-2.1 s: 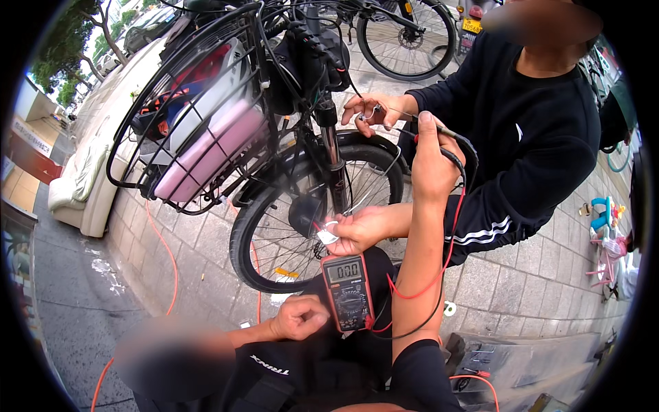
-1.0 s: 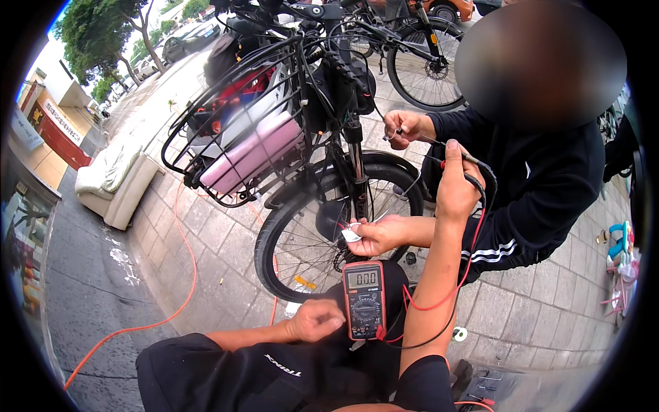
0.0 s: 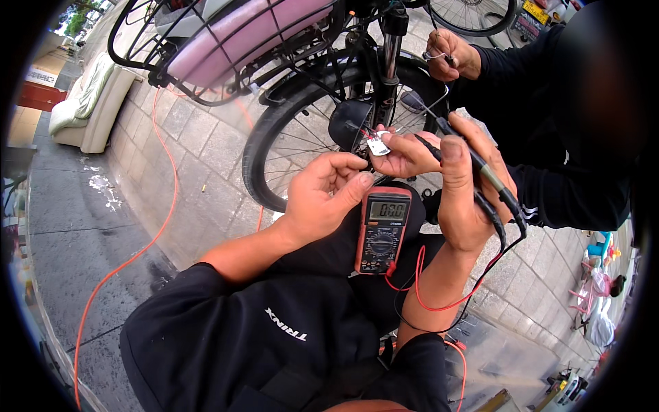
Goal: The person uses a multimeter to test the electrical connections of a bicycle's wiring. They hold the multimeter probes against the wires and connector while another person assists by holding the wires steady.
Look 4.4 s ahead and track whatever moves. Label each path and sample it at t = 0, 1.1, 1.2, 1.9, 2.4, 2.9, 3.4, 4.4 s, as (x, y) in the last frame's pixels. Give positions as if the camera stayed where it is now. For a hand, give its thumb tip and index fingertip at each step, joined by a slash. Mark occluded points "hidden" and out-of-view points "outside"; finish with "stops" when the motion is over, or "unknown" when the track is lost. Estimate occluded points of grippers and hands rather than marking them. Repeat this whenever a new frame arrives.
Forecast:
red multimeter probe: (468, 185) (469, 182) (469, 180) (422, 194) (421, 196) (426, 193) stops
black multimeter probe: (478, 162) (305, 171) (303, 169) (314, 176) (316, 172) (322, 164) (326, 164) (325, 158)
left hand: (368, 187)/(364, 161) (352, 163)/(343, 151) (352, 162)/(343, 149) (355, 172)/(356, 153) (356, 169)/(353, 147) (359, 160)/(360, 141) (362, 161)/(362, 139) (359, 157)/(359, 135)
right hand: (443, 143)/(451, 116) (472, 177)/(462, 166) (466, 174)/(460, 163) (411, 182)/(413, 179) (409, 180)/(411, 178) (414, 179)/(415, 174) stops

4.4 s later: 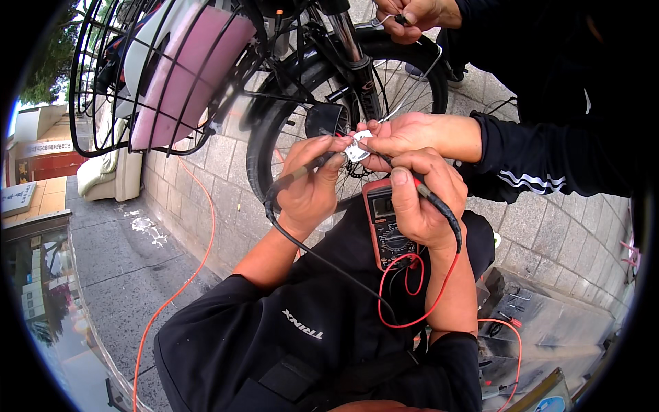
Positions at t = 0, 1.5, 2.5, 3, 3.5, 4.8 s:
red multimeter probe: (416, 183) (409, 161) (410, 161) (409, 161) (409, 160) (495, 80)
right hand: (398, 168)/(399, 162) (391, 155)/(387, 141) (387, 156)/(386, 141) (388, 156)/(386, 141) (388, 155)/(384, 140) (469, 60)/(473, 49)

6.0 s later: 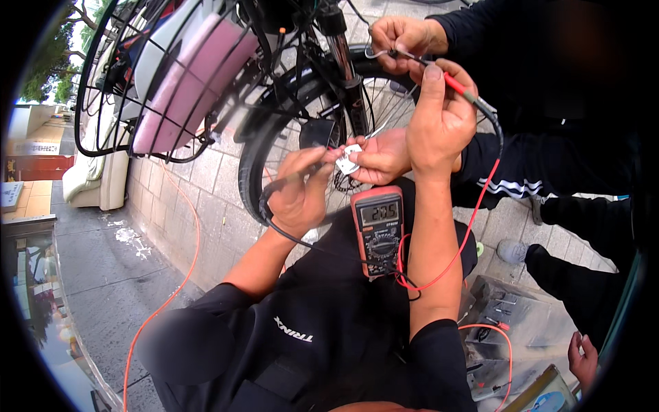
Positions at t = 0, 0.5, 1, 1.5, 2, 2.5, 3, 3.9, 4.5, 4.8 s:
red multimeter probe: (454, 84) (457, 80) (455, 81) (452, 81) (450, 81) (445, 79) (443, 81) (435, 82) stops
right hand: (434, 68)/(433, 61) (436, 66)/(438, 57) (431, 66)/(435, 57) (429, 67)/(431, 57) (426, 66)/(428, 58) (425, 66)/(426, 58) (420, 67)/(422, 62) (414, 70)/(417, 64) stops

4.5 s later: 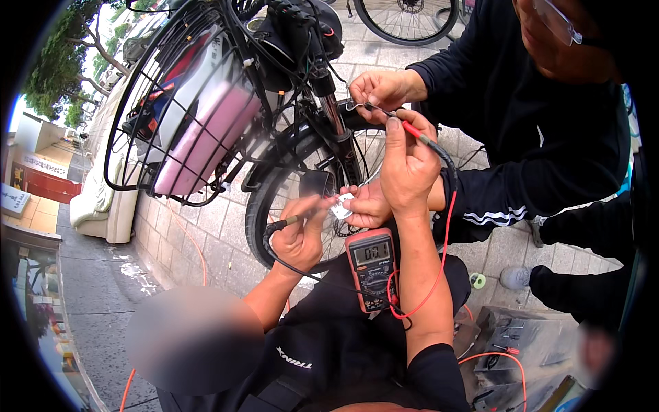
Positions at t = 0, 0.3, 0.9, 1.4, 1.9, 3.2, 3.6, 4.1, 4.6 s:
red multimeter probe: (412, 130) (411, 130) (413, 125) (410, 122) (410, 126) (417, 122) (414, 115) (438, 122) (440, 126)
right hand: (393, 123)/(397, 115) (391, 123)/(395, 115) (393, 118)/(396, 111) (391, 115)/(393, 106) (388, 120)/(393, 111) (398, 114)/(402, 107) (396, 107)/(402, 101) (418, 107)/(421, 101) (420, 113)/(424, 107)

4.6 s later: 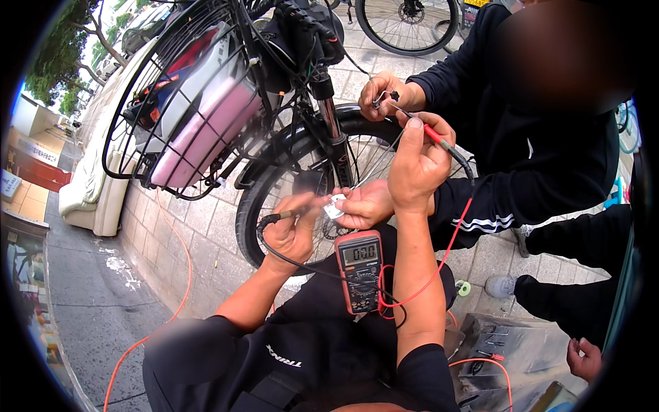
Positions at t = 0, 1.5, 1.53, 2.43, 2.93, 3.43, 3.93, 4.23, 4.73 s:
red multimeter probe: (433, 135) (421, 129) (421, 128) (420, 133) (417, 132) (414, 127) stops
right hand: (416, 122)/(420, 116) (406, 116)/(407, 109) (405, 116)/(407, 109) (401, 122)/(404, 117) (399, 122)/(403, 116) (394, 118)/(397, 111) stops

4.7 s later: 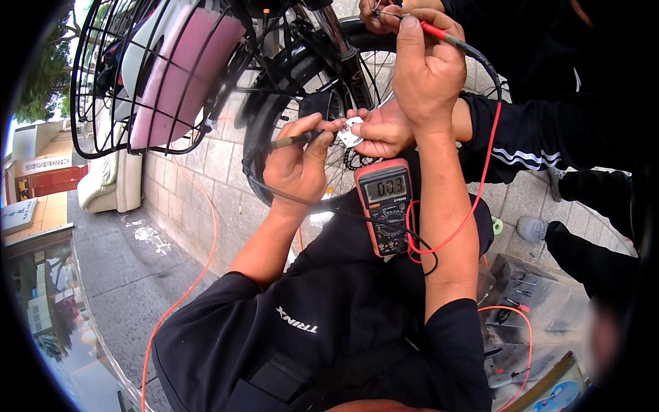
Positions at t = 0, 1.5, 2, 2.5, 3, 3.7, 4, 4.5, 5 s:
red multimeter probe: (433, 32) (433, 32) (434, 34) (435, 34) (436, 39) (424, 31) stops
right hand: (414, 21)/(414, 18) (410, 23)/(411, 16) (412, 25)/(413, 17) (407, 22)/(409, 14) (409, 28)/(412, 20) (399, 22)/(399, 17) (400, 21)/(400, 13) (396, 21)/(396, 15) (402, 21)/(402, 15)

